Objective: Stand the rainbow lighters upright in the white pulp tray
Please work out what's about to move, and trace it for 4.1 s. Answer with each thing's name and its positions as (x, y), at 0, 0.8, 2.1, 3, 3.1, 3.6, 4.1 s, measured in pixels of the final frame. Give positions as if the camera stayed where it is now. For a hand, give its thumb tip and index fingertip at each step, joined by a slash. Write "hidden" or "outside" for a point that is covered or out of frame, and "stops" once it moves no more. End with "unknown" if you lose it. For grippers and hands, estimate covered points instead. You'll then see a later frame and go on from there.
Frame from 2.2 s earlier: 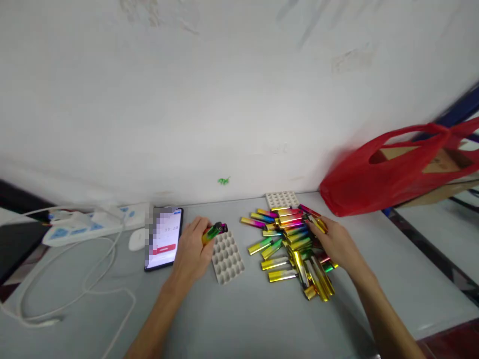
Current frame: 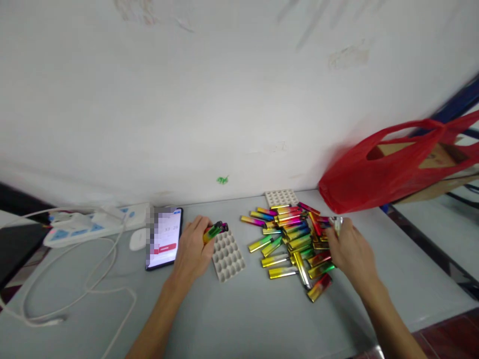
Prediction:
silver and gold lighter: (283, 272) (283, 272) (283, 272) (283, 272) (283, 272) (282, 271) (275, 278)
silver and gold lighter: (302, 270) (302, 270) (302, 270) (331, 255) (333, 255) (341, 257) (341, 257)
red and gold lighter: (320, 288) (320, 288) (321, 270) hidden hidden hidden hidden
bunch of silver and gold lighters: (335, 225) (323, 225) stops
right hand: (331, 227)/(336, 229) (335, 233)/(334, 232) (320, 264)/(315, 260) (337, 250)/(319, 242) (333, 250)/(318, 241) (299, 284)/(290, 272) (285, 276)/(279, 280)

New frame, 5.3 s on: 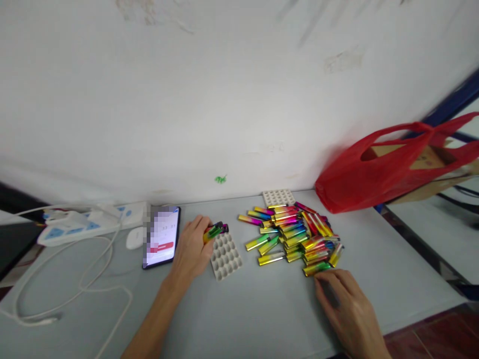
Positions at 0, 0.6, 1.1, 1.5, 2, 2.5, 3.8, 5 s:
bunch of rainbow lighters: (215, 231) (215, 232) (217, 232) (215, 232) (218, 234) (228, 249) (334, 217) hidden
silver and gold lighter: (335, 255) (334, 254) (355, 244) (311, 224) (310, 224) hidden hidden hidden
left hand: (209, 236)/(212, 235) (209, 237)/(212, 235) (209, 237)/(212, 237) (209, 238)/(211, 237) (213, 240)/(214, 239) (242, 257)/(253, 255) (250, 257)/(247, 226) (232, 240)/(230, 220)
right hand: (319, 283)/(316, 281) (336, 256)/(342, 260) (350, 242)/(353, 246) (309, 221)/(311, 224) (314, 216)/(316, 221) (213, 262)/(219, 246) (323, 210)/(330, 224) unknown

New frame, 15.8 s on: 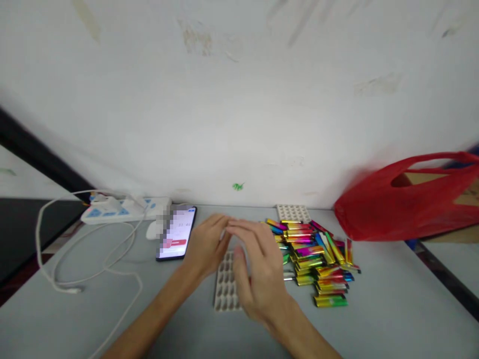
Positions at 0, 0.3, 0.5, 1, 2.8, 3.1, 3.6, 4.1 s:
white pulp tray: (228, 284) (228, 284) (228, 284) (231, 282) (244, 275) (244, 275) (249, 276) (250, 274)
green and gold lighter: hidden hidden hidden hidden hidden hidden (270, 230) (264, 244)
left hand: (234, 229)/(238, 231) (248, 247)/(253, 239) (237, 242)/(248, 225) (240, 262)/(238, 256) outside/(411, 335) (254, 247)/(258, 248) (249, 256)/(246, 251) (247, 254)/(242, 252)
right hand: (230, 249)/(216, 231) (238, 233)/(234, 233) (274, 211)/(264, 219) (260, 257)/(262, 255) (259, 241)/(264, 237) (268, 232)/(272, 230) (277, 224)/(275, 222) (267, 239)/(257, 241)

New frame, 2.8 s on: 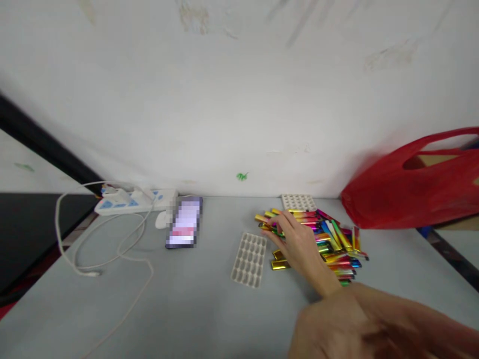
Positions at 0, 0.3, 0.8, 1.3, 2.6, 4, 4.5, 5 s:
green and gold lighter: hidden hidden (274, 218) (269, 231) (277, 233) (272, 235) (267, 238) (274, 241)
left hand: outside/(421, 313) (259, 235)/(262, 235) (254, 244)/(251, 239) (252, 242)/(247, 240) (249, 239)/(253, 234) (253, 244)/(251, 230) (253, 244)/(256, 234) (255, 249)/(257, 235)
right hand: (263, 229)/(269, 226) (273, 221)/(277, 219) (281, 212)/(280, 211) (271, 226)/(261, 229) (279, 215)/(281, 245) (272, 221)/(267, 239) (271, 221)/(258, 237) (268, 227)/(278, 253)

